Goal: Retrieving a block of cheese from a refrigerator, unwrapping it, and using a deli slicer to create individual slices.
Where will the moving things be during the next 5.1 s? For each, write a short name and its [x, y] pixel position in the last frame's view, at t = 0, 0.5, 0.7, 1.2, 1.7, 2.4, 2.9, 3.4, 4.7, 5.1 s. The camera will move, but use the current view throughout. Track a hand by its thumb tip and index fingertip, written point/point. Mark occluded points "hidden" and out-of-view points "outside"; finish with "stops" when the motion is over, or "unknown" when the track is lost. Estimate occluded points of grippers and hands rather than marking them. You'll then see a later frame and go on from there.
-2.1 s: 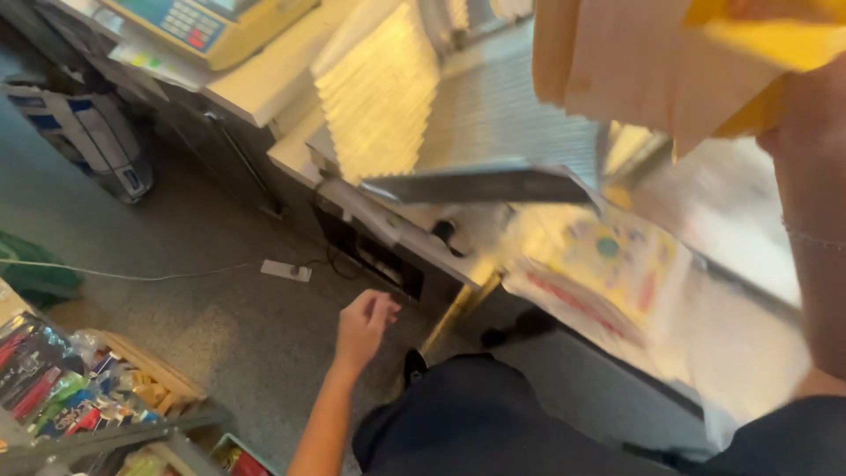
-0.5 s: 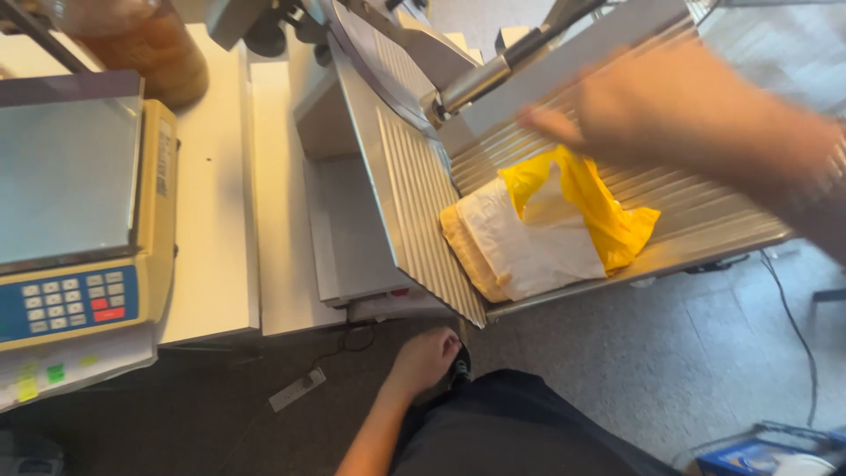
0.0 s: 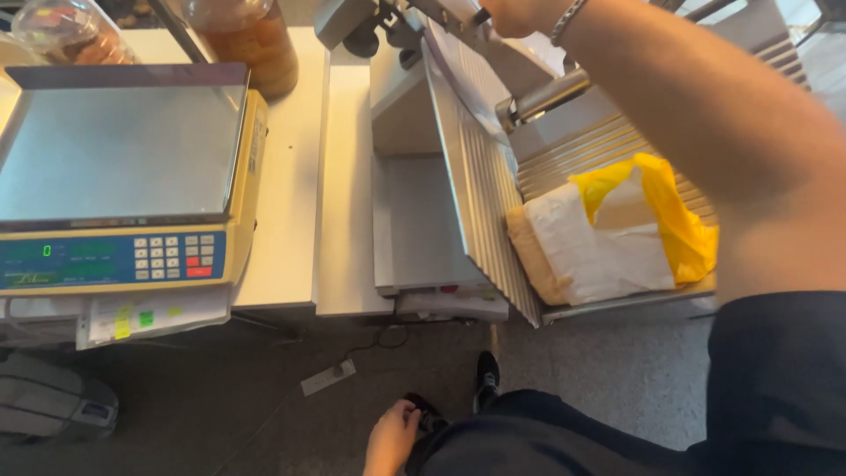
metal slicer pusher arm with black handle: [557, 134] [502, 173] [513, 215] [511, 236] stops
clear plastic glove: hidden hidden hidden hidden outside [791, 387] [728, 388] [561, 429] [377, 376] [397, 370]
left hand: [417, 411]/[416, 413] [416, 384]/[413, 378] [423, 405]/[419, 403] [444, 416]/[433, 411] [591, 440]/[580, 428] [704, 370]/[701, 360] [715, 433]/[685, 402] [530, 434]/[505, 439] [342, 351]/[389, 326] [378, 347]/[408, 340]

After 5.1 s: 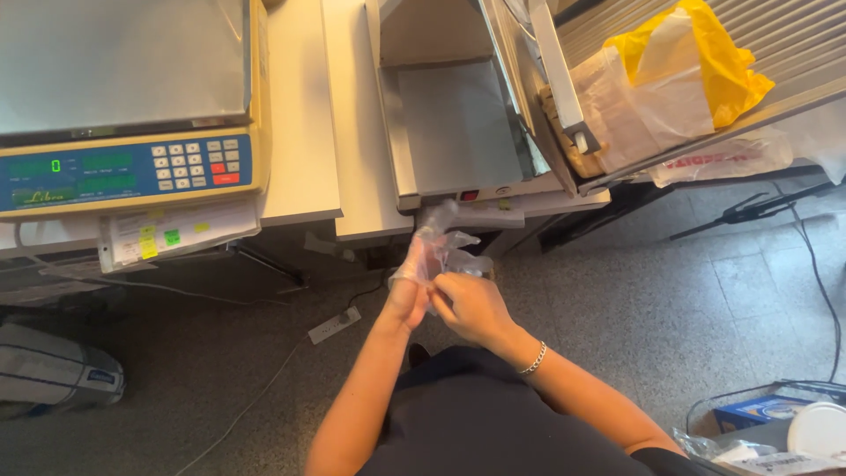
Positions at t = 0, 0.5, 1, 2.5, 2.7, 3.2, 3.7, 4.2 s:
clear plastic glove: [436, 254] [396, 278] [422, 258] [444, 251] [460, 235] [448, 219] [461, 226] [470, 256]
left hand: [417, 232]/[440, 230] [430, 261]/[419, 274] [392, 228]/[428, 212] [415, 256]/[432, 234] [456, 277]/[460, 253] [426, 246]/[452, 228] [459, 259]/[469, 235] [489, 255]/[485, 230]
right hand: [432, 296]/[441, 301] [420, 321]/[430, 322] [419, 332]/[430, 330] [498, 225]/[496, 235] [499, 227]/[498, 238] [452, 279]/[453, 270] [461, 269]/[461, 261] [453, 304]/[455, 300]

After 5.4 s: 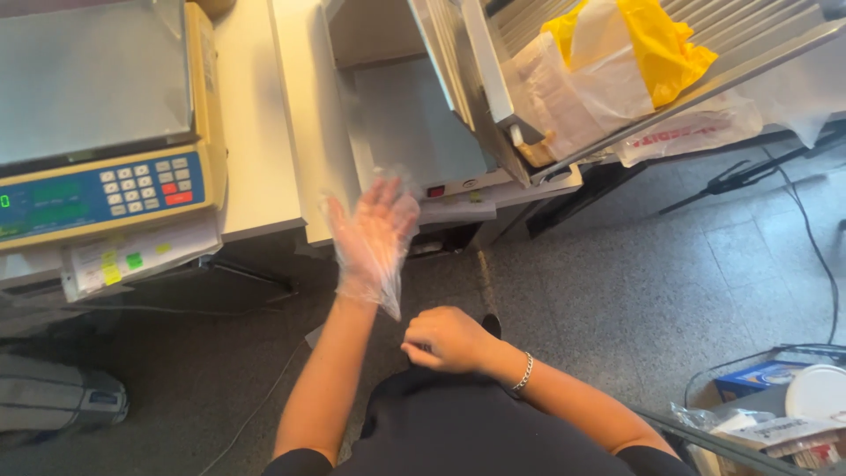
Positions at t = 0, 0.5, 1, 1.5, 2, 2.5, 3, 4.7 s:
cheese block in yellow and white wrapper: [598, 77] [598, 77] [580, 74] [587, 81] [573, 83] [563, 62] [552, 39] outside
ridged metal slicer carriage: [727, 33] [727, 33] outside outside outside outside outside outside
left hand: [323, 193]/[383, 176] [454, 194]/[438, 139] [449, 194]/[439, 134] [449, 193]/[435, 139] [449, 203]/[436, 141] [460, 157]/[438, 97] [459, 81]/[446, 45] [433, 43]/[446, 48]
right hand: [405, 347]/[423, 351] [593, 136]/[609, 48] [596, 147]/[577, 47] [649, 156]/outside [627, 150]/[580, 72] [611, 120]/[575, 53] [574, 114]/[568, 31] outside

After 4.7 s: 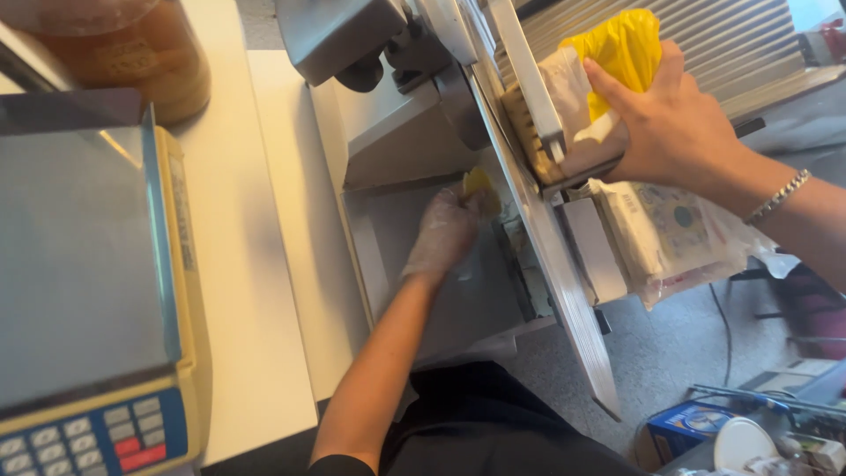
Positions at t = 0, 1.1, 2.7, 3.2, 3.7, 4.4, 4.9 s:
cheese block in yellow and white wrapper: [588, 90] [687, 260] [713, 293] stops
metal slicer pusher arm with black handle: [524, 66] [524, 66] [524, 66] [545, 221] [476, 166] [513, 152] [557, 133]
ridged metal slicer carriage: [707, 40] [715, 171] [811, 207] stops
small yellow cheese slice: [480, 189] [362, 393] [385, 353] [389, 379] [389, 379] hidden hidden
left hand: [480, 194]/[488, 193] [358, 371]/[338, 370] [380, 381]/[359, 365] [723, 410]/[707, 411] [686, 242]/[672, 259] [841, 328]/[796, 225] outside
right hand: [583, 182]/[590, 62] [673, 344]/[698, 237] [796, 254]/[783, 196] [795, 205]/[793, 150] [602, 137]/[600, 108] [615, 108]/[615, 104] [678, 96]/[668, 93]

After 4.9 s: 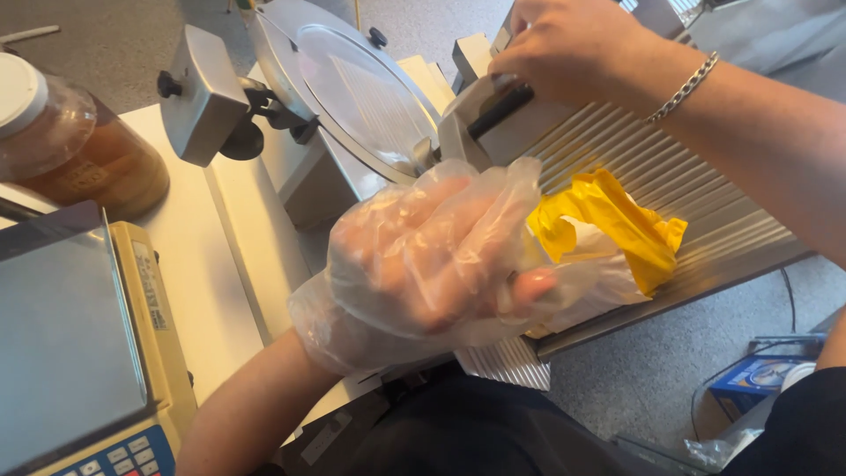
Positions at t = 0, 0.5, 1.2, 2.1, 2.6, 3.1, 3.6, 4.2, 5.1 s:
cheese block in yellow and white wrapper: [595, 251] [595, 251] [595, 251] [595, 251] [595, 251] [595, 251] [595, 251] [584, 275] [552, 238]
metal slicer pusher arm with black handle: [460, 135] [522, 104] [540, 156] [493, 113] [527, 107] [588, 131] [578, 138] [587, 156] [590, 167]
left hand: [551, 281]/[531, 177] [641, 256]/[623, 139] [697, 316]/[672, 223] [655, 290]/[634, 176] [752, 273]/[710, 155] [812, 292]/[786, 201] [755, 288]/[739, 254] [626, 252]/[640, 198] [597, 299]/[625, 268]
right hand: [528, 82]/[520, 82] [626, 116]/[614, 71] [597, 294]/[598, 257] [551, 55]/[539, 64] [562, 38]/[562, 43] [701, 27]/[704, 21] [715, 198]/[682, 189] [649, 256]/[613, 170] [647, 256]/[616, 159]

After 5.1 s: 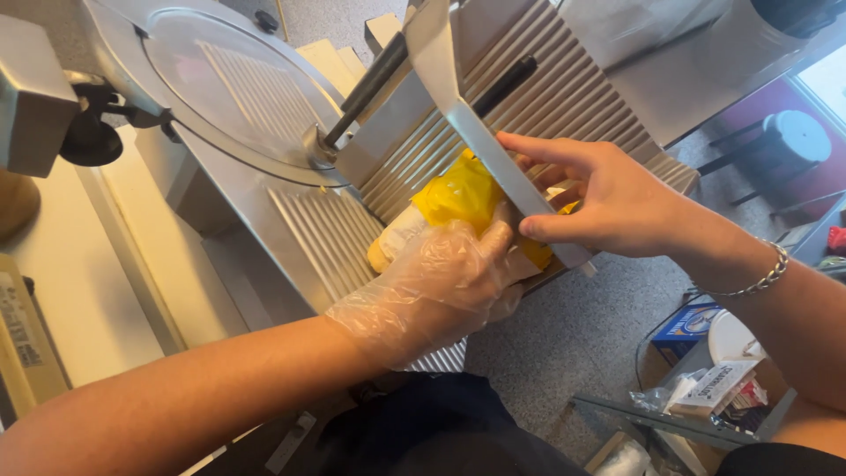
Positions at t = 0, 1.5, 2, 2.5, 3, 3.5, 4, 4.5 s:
cheese block in yellow and white wrapper: [452, 218] [457, 237] stops
metal slicer pusher arm with black handle: [482, 143] [497, 139] [504, 135] [517, 141] [517, 141] [512, 117] [513, 117] [535, 117]
left hand: [495, 275]/[519, 241] [360, 327]/[364, 272] [277, 330]/[267, 237] outside/[137, 303] outside [373, 317]/[328, 264] [357, 290]/[317, 246] [304, 222]/[308, 205]
right hand: [526, 228]/[493, 132] [501, 134]/[478, 121] [513, 124]/[512, 106] [307, 470]/outside outside [553, 294]/[510, 136] [555, 273]/[503, 222] [554, 274]/[509, 220]

